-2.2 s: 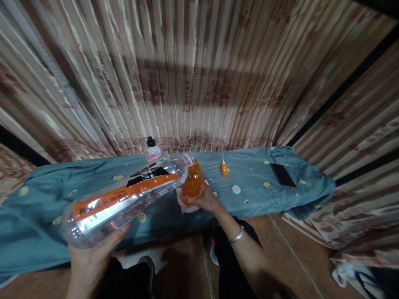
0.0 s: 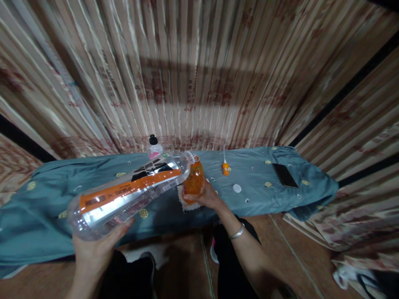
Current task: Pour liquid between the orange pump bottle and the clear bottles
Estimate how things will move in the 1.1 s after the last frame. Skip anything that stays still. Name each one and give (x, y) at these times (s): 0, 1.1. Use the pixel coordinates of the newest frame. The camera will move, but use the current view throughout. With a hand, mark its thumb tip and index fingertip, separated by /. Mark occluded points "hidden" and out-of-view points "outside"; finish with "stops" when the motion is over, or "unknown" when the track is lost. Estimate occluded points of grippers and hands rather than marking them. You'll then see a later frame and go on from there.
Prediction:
left hand: (134, 217)/(111, 201) (133, 217)/(105, 194)

